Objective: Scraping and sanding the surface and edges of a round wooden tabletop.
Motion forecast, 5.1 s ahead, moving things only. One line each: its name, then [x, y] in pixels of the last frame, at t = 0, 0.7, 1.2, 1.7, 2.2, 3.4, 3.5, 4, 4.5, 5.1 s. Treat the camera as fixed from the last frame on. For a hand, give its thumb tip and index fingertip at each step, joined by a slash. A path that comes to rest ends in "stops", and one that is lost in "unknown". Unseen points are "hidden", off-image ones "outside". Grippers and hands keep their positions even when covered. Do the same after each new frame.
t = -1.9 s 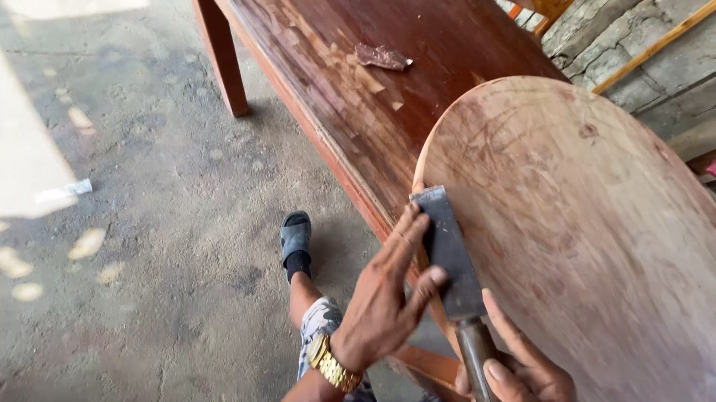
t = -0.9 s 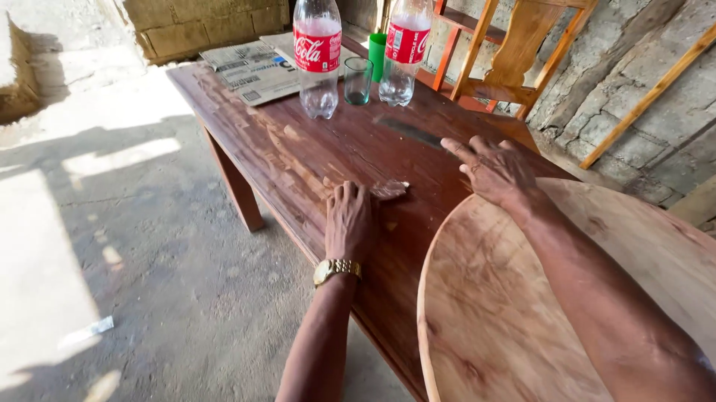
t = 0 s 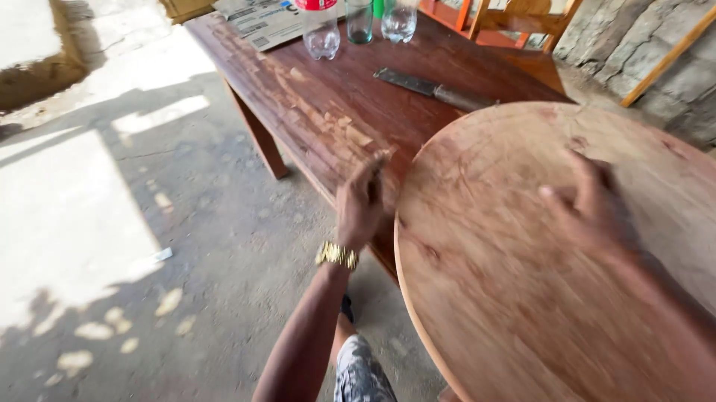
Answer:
small folded piece of sandpaper: [381, 160] [418, 230] [421, 325] [420, 232] [417, 180] [407, 248] [401, 228] [402, 265] [434, 311] [434, 401]
left hand: [379, 175]/[381, 154] [411, 245]/[407, 210] [408, 341]/[396, 305] [410, 243]/[406, 220] [400, 202]/[402, 173] [393, 266]/[394, 239] [391, 249]/[395, 222] [397, 289]/[395, 256] [430, 329]/[434, 302] [421, 390]/[433, 377]
right hand: [545, 193]/[569, 149] [558, 211]/[570, 187] [554, 206]/[568, 194] [553, 208]/[564, 193] [559, 208]/[573, 186] [549, 206]/[564, 196] [550, 205]/[564, 192] [553, 199]/[567, 188] [553, 197]/[567, 184] [481, 401]/[453, 372]

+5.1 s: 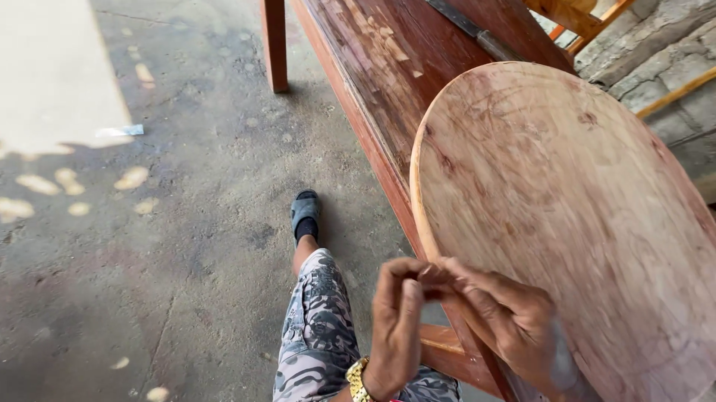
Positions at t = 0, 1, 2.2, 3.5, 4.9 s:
small folded piece of sandpaper: [434, 285] [459, 291] [640, 368] outside [662, 153]
left hand: [421, 278]/[432, 271] [411, 241]/[422, 253] [495, 225]/[483, 162] [595, 386]/[633, 343] [624, 222]/[625, 159]
right hand: [466, 298]/[446, 274] [474, 344]/[456, 305] outside/[626, 377] outside [660, 158]/[657, 145]

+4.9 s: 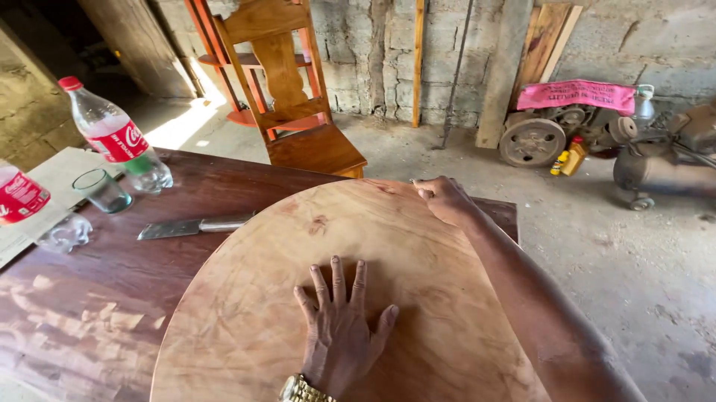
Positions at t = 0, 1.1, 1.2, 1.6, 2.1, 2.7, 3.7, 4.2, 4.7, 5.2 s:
small folded piece of sandpaper: [421, 186] [531, 253] [528, 247] [517, 223] [545, 330] [529, 266] outside outside outside outside
left hand: [391, 307]/[357, 259] [399, 295]/[362, 251] [401, 297]/[363, 253] [405, 294]/[367, 249] [385, 302]/[346, 256] [375, 308]/[339, 263] outside/[383, 383] outside/[315, 340] outside/[331, 353] outside/[316, 370]
right hand: [421, 192]/[415, 182] [553, 287]/[538, 258] [565, 308]/[557, 283] [524, 246]/[519, 228] [563, 377]/[555, 340] [550, 301]/[539, 273] outside outside outside outside

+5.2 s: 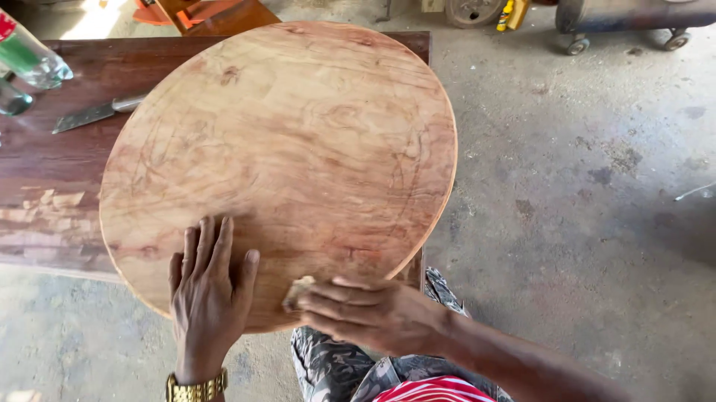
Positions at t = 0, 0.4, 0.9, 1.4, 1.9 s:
small folded piece of sandpaper: [300, 293] [318, 287] [336, 236] [338, 273] [219, 318]
left hand: [254, 253]/[226, 218] [253, 257]/[217, 224] [225, 262]/[196, 237] [218, 316]/[191, 294] [238, 322]/[221, 299]
right hand: [342, 330]/[305, 313] [347, 322]/[317, 307] [360, 300]/[336, 257] [369, 326]/[340, 295] [368, 225]/[357, 196]

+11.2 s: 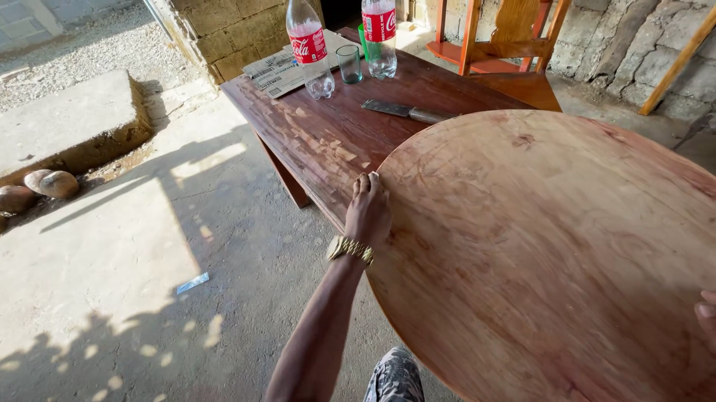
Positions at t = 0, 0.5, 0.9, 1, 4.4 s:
left hand: [386, 193]/[371, 173] [390, 180]/[385, 162] [408, 165]/[404, 148] [404, 192]/[402, 166] [394, 175]/[400, 158]

